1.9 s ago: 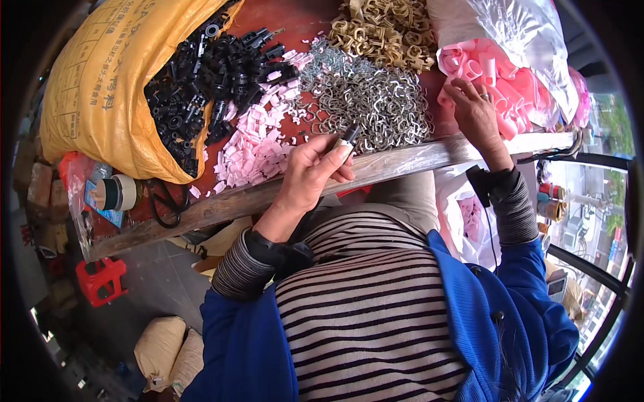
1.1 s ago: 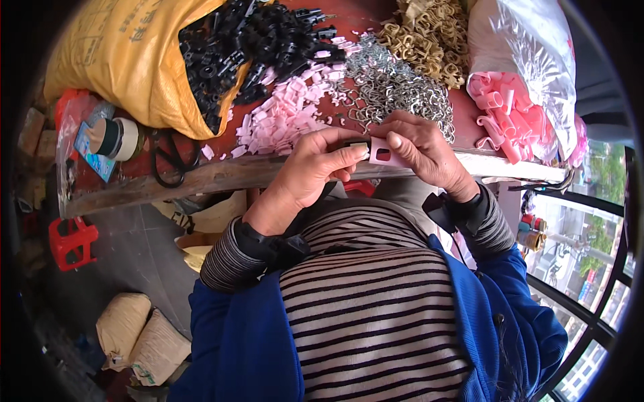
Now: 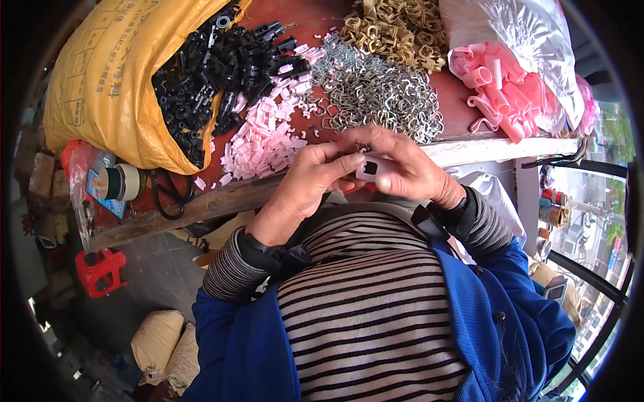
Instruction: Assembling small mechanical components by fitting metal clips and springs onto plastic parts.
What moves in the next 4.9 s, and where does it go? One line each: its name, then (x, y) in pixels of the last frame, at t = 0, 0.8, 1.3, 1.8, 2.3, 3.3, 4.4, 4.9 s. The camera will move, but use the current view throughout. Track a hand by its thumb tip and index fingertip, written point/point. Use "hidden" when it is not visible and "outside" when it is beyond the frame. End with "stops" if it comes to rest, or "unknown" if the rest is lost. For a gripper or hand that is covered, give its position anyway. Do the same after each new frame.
black plastic valve body: hidden hidden hidden hidden hidden (270, 107) (292, 116) (285, 111)
left hand: (357, 155)/(364, 153) (356, 168)/(357, 144) (324, 136)/(317, 109) (256, 90)/(250, 74) (262, 90)/(260, 82) (286, 110)/(286, 107) (316, 119)/(316, 116) (307, 112)/(309, 114)
right hand: (377, 177)/(355, 138) (357, 189)/(351, 152) (477, 182)/(478, 173) (456, 171)/(457, 167) (323, 100)/(323, 94) (323, 93)/(323, 84) (327, 111)/(325, 122) (323, 117)/(329, 117)

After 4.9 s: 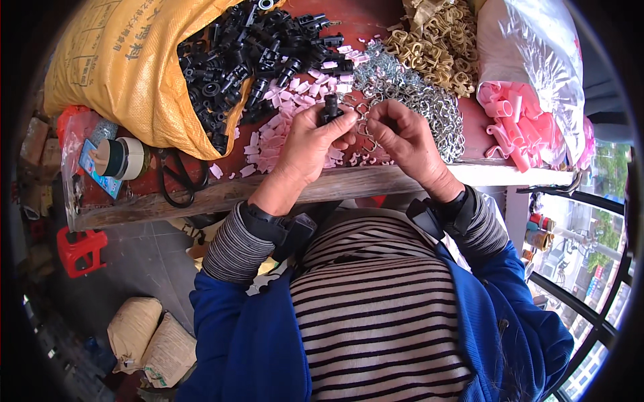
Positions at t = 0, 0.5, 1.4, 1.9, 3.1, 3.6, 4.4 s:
black plastic valve body: (330, 111) (344, 115) (345, 110) (371, 128) (370, 157) (376, 161) (373, 162)
left hand: (354, 117)/(354, 118) (367, 118)/(365, 120) (370, 117)/(365, 115) (364, 133)/(376, 128) (356, 154)/(370, 156) (361, 161)/(373, 161) (358, 163)/(369, 162)
right hand: (370, 124)/(373, 126) (378, 123)/(383, 122) (398, 117)/(393, 123) (388, 146)/(390, 143) (380, 171)/(376, 158) (390, 201)/(384, 177) (389, 203)/(381, 175)

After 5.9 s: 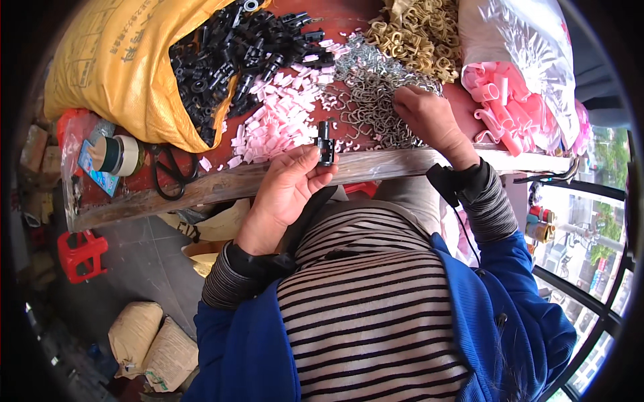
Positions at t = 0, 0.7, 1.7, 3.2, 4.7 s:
black plastic valve body: (325, 145) (357, 125) (352, 124) (368, 144) (342, 135)
curved silver metal clip: hidden (405, 115) (380, 132) hidden hidden
left hand: (310, 150)/(323, 147) (343, 130)/(351, 130) (339, 133)/(350, 125) (357, 150)/(368, 148) (330, 144)/(342, 143)
right hand: (401, 106)/(404, 98) (418, 107)/(412, 111) (384, 134)/(385, 134) (446, 97)/(447, 85) (381, 108)/(373, 120)

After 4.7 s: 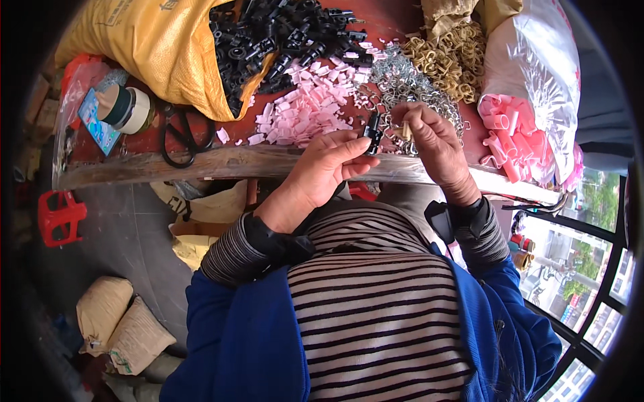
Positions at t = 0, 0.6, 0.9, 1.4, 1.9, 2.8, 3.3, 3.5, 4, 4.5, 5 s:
black plastic valve body: (372, 133) (387, 142) (384, 137) (309, 108) (323, 102) (385, 116) (377, 133) (380, 133) (397, 142) (411, 143) (405, 136)
tan plastic ring clip: (406, 130) (391, 143) (362, 133) (313, 119) hidden hidden hidden hidden hidden (406, 144) (399, 142)
small pink plastic tab: hidden hidden hidden hidden (335, 123) (385, 126) (384, 136) (382, 131) hidden hidden hidden
left hand: (361, 139)/(371, 140) (377, 142)/(385, 141) (375, 139)/(383, 141) (310, 123)/(314, 115) (328, 113)/(327, 99) (377, 126)/(379, 124) (365, 133)/(374, 135) (369, 134)/(377, 136) (387, 138)/(394, 147) (404, 135)/(406, 142) (398, 136)/(400, 136)
right hand: (417, 115)/(404, 125) (396, 135)/(396, 136) (392, 131)/(390, 130) (346, 104)/(344, 92) (340, 133)/(340, 128) (387, 137)/(388, 144) (382, 143)/(393, 131) (382, 141)/(390, 133) (396, 153)/(411, 145) (507, 149)/(520, 145) (503, 137)/(514, 130)

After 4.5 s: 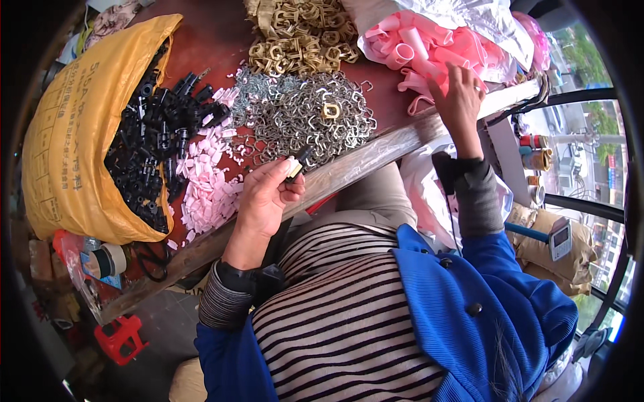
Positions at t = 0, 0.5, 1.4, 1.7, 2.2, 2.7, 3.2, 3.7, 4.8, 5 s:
black plastic valve body: (298, 164) (285, 164) (284, 184) (302, 184) (280, 190) hidden hidden hidden hidden hidden
tan plastic ring clip: (293, 169) (282, 174) (285, 186) hidden hidden hidden hidden hidden hidden hidden
pink plastic housing: hidden (420, 70) (306, 179) (302, 186) (283, 187) (316, 187) hidden hidden hidden hidden
left hand: (283, 164)/(295, 165) (274, 172)/(284, 164) (275, 185)/(283, 174) (283, 184)/(292, 179) (270, 181)/(279, 173) (304, 194)/(305, 165) (173, 182)/(164, 170) (174, 182)/(169, 169) (254, 179)/(253, 167) (258, 173)/(250, 161)
right hand: (434, 77)/(445, 62) (410, 73)/(420, 55) (288, 165)/(290, 166) (283, 175)/(296, 168) (269, 204)/(256, 155) (315, 225)/(289, 162) (466, 159)/(470, 153) (257, 132)/(254, 125) (251, 165)/(251, 156) (253, 159)/(250, 150)

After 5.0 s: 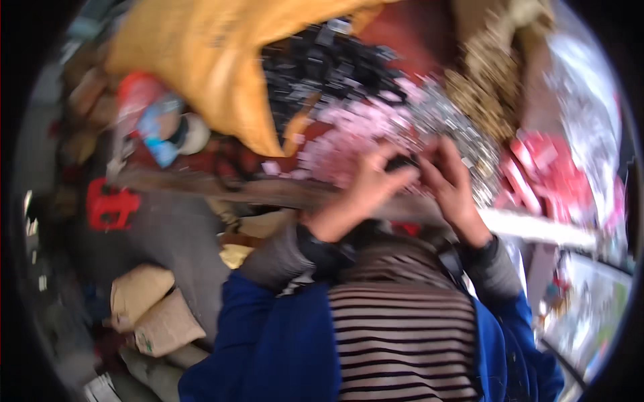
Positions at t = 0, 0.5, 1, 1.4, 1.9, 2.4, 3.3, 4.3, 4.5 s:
black plastic valve body: (401, 164) (364, 149) (366, 149) (382, 156) (377, 161) (385, 162) (400, 170) (416, 167) (414, 167)
left hand: (412, 172)/(410, 157) (375, 158)/(366, 145) (382, 150)/(382, 151) (396, 155)/(399, 160) (394, 158)/(398, 169) (399, 157)/(401, 170) (387, 169)/(400, 168) (405, 170)/(413, 171) (404, 170)/(411, 171)
right hand: (420, 159)/(422, 151) (380, 150)/(380, 147) (386, 158)/(391, 159) (398, 167)/(405, 162) (403, 171)/(410, 173) (408, 174)/(409, 171) (406, 185)/(408, 179) (448, 164)/(450, 157) (447, 162)/(450, 155)

